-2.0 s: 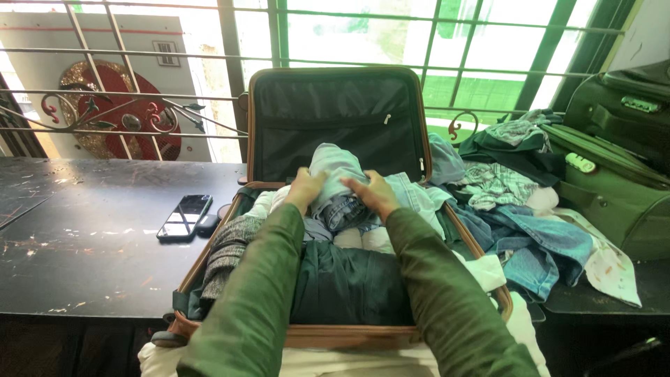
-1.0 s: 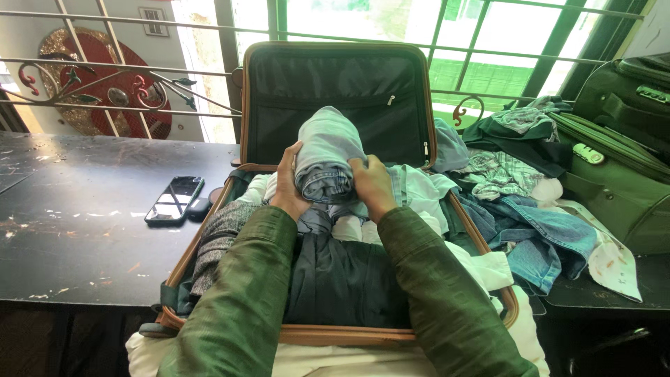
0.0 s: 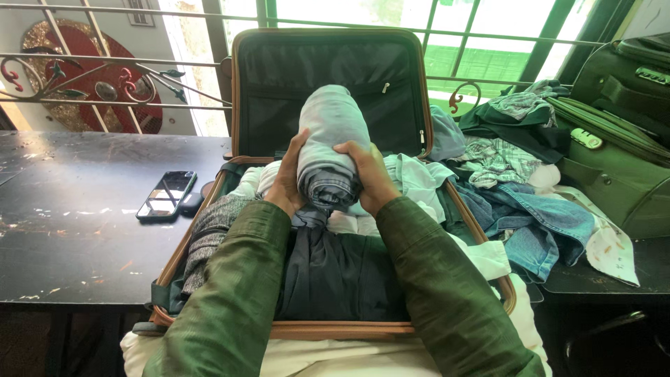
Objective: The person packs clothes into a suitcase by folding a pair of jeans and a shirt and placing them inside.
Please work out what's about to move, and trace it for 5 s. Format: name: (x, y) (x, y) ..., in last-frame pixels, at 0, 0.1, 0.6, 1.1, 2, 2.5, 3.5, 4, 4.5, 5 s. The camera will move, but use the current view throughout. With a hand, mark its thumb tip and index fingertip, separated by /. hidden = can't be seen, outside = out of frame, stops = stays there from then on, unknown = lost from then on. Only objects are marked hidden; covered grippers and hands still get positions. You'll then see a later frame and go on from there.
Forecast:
rolled light blue jeans: (332, 147) (328, 148) (323, 145) (327, 149) (291, 150) (266, 171) (270, 181) stops
left hand: (301, 131)/(329, 138) (306, 136)/(329, 143) (303, 141)/(305, 129) (305, 139)/(316, 135) (288, 124)/(278, 123) (266, 144)/(260, 128) (269, 157)/(266, 135) (273, 163)/(272, 145) (271, 163)/(266, 147) (278, 156)/(267, 145)
right hand: (340, 147)/(347, 141) (335, 144)/(344, 142) (356, 131)/(348, 150) (352, 138)/(338, 149) (301, 138)/(300, 149) (267, 151)/(282, 117) (264, 169)/(276, 148) (262, 175)/(278, 156) (268, 177)/(280, 158) (281, 168)/(288, 156)

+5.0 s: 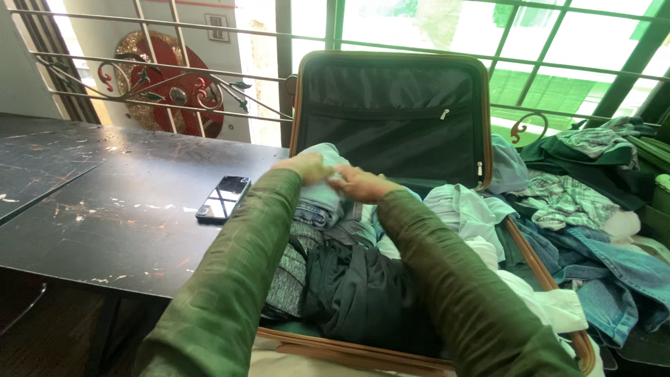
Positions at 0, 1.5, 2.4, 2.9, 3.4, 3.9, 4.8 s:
rolled light blue jeans: (316, 188) (297, 178) stops
black and white patterned shirt: (560, 201) (560, 201) (556, 185) (549, 187) (540, 179) (558, 193) (531, 192)
left hand: (327, 168)/(317, 155) (523, 197)/(518, 181) (556, 217)/(555, 214) (540, 205)/(540, 208) (544, 201)/(542, 172) (530, 232)/(540, 233) (490, 127)/(485, 122)
right hand: (329, 180)/(336, 168) (559, 219)/(578, 213) (565, 215)/(590, 191) (564, 210)/(563, 207) (557, 180)/(548, 180) (563, 192)/(582, 183) (529, 175)/(541, 151)

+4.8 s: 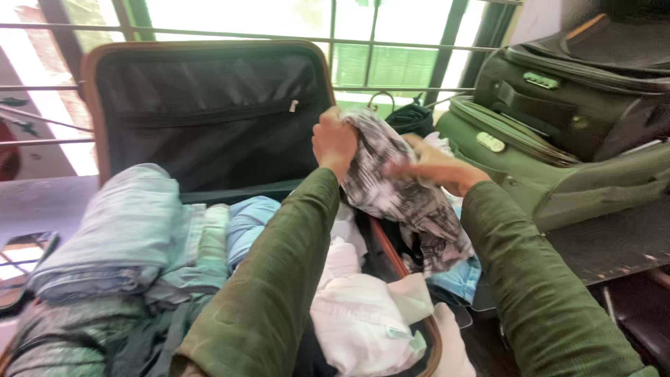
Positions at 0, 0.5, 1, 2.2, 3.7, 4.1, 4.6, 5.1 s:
black and white patterned shirt: (398, 188) (298, 177) (265, 228) (253, 198) (251, 120) (260, 102) (242, 120) (248, 136)
left hand: (348, 123)/(342, 117) (215, 135)/(196, 129) (236, 166)/(243, 146) (255, 198)/(236, 153) outside outside outside outside
right hand: (392, 174)/(399, 144) (342, 139)/(336, 142) (247, 146)/(246, 150) (264, 175)/(262, 172) (388, 67)/(380, 60) outside outside outside

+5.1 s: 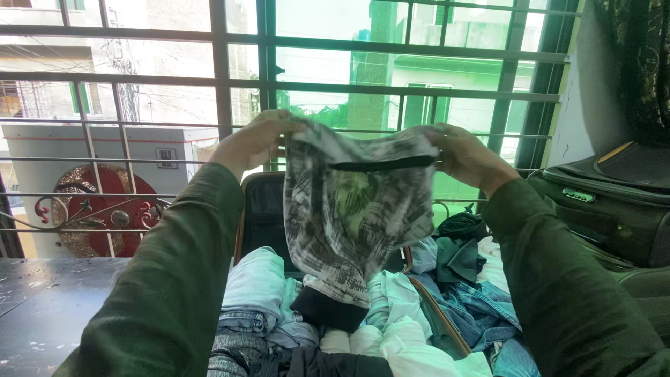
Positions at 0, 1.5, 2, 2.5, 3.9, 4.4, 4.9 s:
black and white patterned shirt: (354, 209) (362, 233) (397, 205) (430, 207) (333, 258) (328, 271) (322, 274)
left hand: (303, 125)/(303, 125) (375, 161)/(348, 134) (361, 251)/(360, 246) (409, 214)/(413, 215) (312, 223)/(326, 224) (310, 232)/(318, 242) (302, 233)/(308, 245)
right hand: (432, 135)/(417, 134) (363, 151)/(383, 145) (422, 127)/(437, 128) (448, 113)/(473, 112) (344, 230)/(336, 235) (330, 245)/(357, 214) (305, 246)/(321, 231)

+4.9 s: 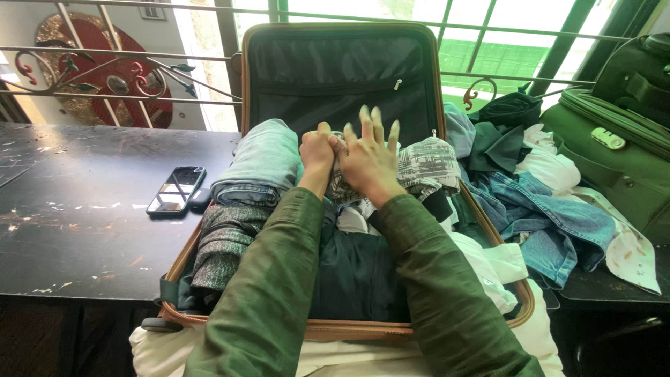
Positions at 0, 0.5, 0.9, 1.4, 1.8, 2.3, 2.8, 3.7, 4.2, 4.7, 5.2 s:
black and white patterned shirt: (345, 173) (347, 162) (347, 144) (354, 161) (349, 156) (367, 138) (354, 140) (362, 149) (366, 158) (363, 159) (356, 150)
left hand: (324, 126)/(329, 141) (320, 102)/(339, 102) (317, 108)/(343, 109) (331, 106)/(339, 136) (332, 101)/(336, 110) (361, 117)/(344, 96) (334, 107)/(323, 94) (315, 139)/(293, 131) (306, 145)/(285, 133) (301, 168)/(278, 150) (344, 122)/(349, 121)
right hand: (329, 140)/(347, 123) (347, 142)/(356, 158) (358, 117)/(346, 128) (355, 113)/(406, 76) (348, 131)/(360, 126) (387, 119)/(372, 122) (370, 121)/(359, 131) (390, 126)/(377, 135) (395, 133)/(381, 142) (390, 138)/(385, 146) (372, 132)/(369, 137)

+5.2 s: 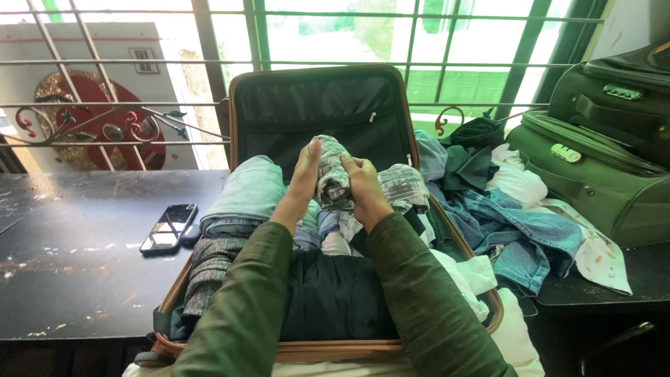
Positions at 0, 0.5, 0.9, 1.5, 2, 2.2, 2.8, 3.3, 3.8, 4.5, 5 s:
black and white patterned shirt: (333, 173) (320, 187) (319, 193) (318, 176) (313, 180) (320, 186) (322, 186) (318, 176) (327, 195) (328, 161) (325, 170)
left hand: (318, 147)/(325, 146) (298, 148)/(309, 161) (307, 150)/(310, 170) (291, 146)/(307, 152) (277, 145)/(313, 150) (289, 144)/(299, 156) (298, 147)/(295, 155) (283, 141)/(309, 141) (309, 148)/(294, 153) (308, 145)/(302, 136) (316, 149)/(309, 144)
right hand: (346, 155)/(344, 160) (321, 161)/(342, 128) (306, 178)/(328, 172) (330, 154)/(331, 154) (323, 154)/(338, 155) (319, 149)/(353, 104) (323, 162)/(330, 162) (338, 151)/(326, 167) (319, 169)/(340, 164) (350, 148)/(335, 147) (341, 142)/(328, 154)

